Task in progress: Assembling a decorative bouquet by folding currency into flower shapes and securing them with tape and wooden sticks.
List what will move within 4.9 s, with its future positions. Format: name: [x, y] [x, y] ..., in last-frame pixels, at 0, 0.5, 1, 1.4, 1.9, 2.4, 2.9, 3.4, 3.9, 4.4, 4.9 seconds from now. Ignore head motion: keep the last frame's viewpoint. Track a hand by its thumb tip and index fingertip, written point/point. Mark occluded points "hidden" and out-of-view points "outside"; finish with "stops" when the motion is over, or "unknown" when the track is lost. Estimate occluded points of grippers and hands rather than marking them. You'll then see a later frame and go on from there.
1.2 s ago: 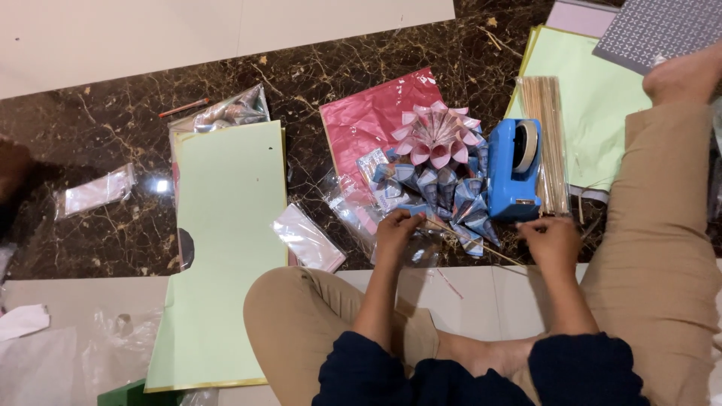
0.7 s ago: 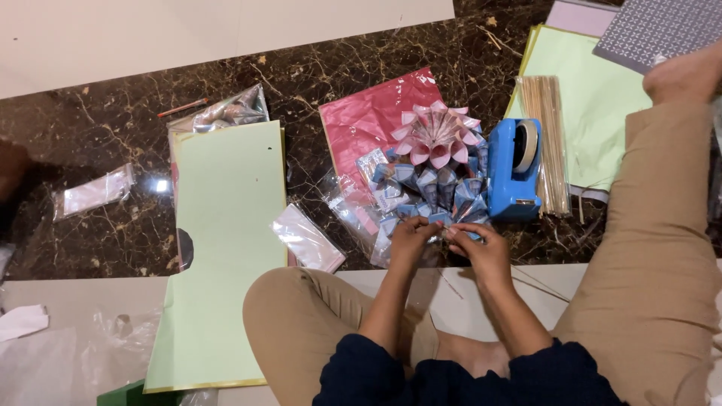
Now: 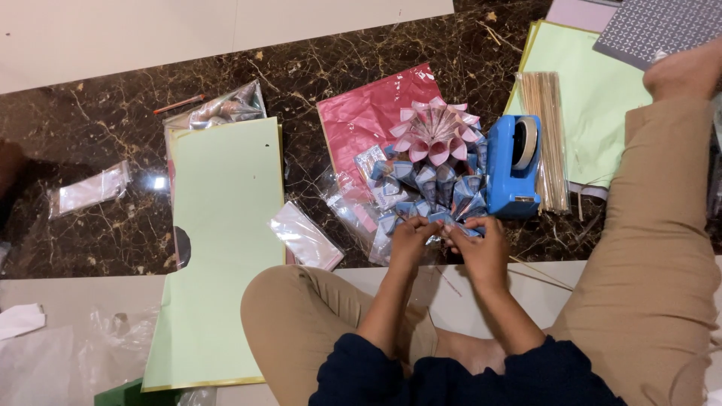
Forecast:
wooden stick with folded blue banknote petal: [451, 230] [452, 231] [445, 232] [425, 259] [429, 264] stops
folded blue banknote petal: hidden hidden hidden [402, 215] [402, 215] [401, 213] [412, 202] [402, 203] [404, 200] [401, 198] [405, 206]
thin wooden stick: hidden hidden hidden hidden hidden hidden [546, 183] [537, 227] [458, 282] [434, 254] [454, 239]
left hand: [437, 223]/[433, 226] [438, 219]/[436, 223] [414, 210]/[407, 212] [377, 198]/[357, 194] [397, 221]/[391, 220] [416, 216]/[407, 225] [415, 210]/[409, 214] [408, 201]/[400, 203] [402, 206]/[398, 203] [385, 193]/[395, 206] [407, 209]/[399, 208]
right hand: [447, 229]/[463, 229] [447, 233]/[448, 221] [448, 256]/[454, 239] [447, 270]/[443, 266] [531, 218]/[536, 220] [543, 209]/[547, 215] [544, 220]/[561, 225] [513, 272]/[518, 279] [426, 350]/[427, 349] [484, 330]/[485, 333] [477, 261]/[472, 244]

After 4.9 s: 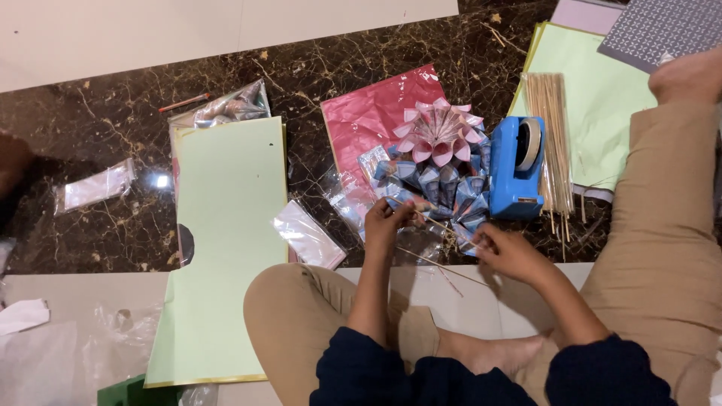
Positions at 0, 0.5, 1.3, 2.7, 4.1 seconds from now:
folded blue banknote petal: [408, 202] [409, 205] [410, 204] [413, 206] [425, 211]
thin wooden stick: [457, 235] [473, 230] [476, 229] [485, 236] [504, 242]
left hand: [410, 204]/[402, 204] [414, 207]/[407, 204] [415, 209]/[409, 206] [416, 211]/[408, 218] [430, 219]/[423, 217]
right hand: [479, 257]/[474, 240] [478, 233]/[475, 227] [478, 231]/[476, 226] [539, 204]/[540, 204] [456, 226]/[460, 222]

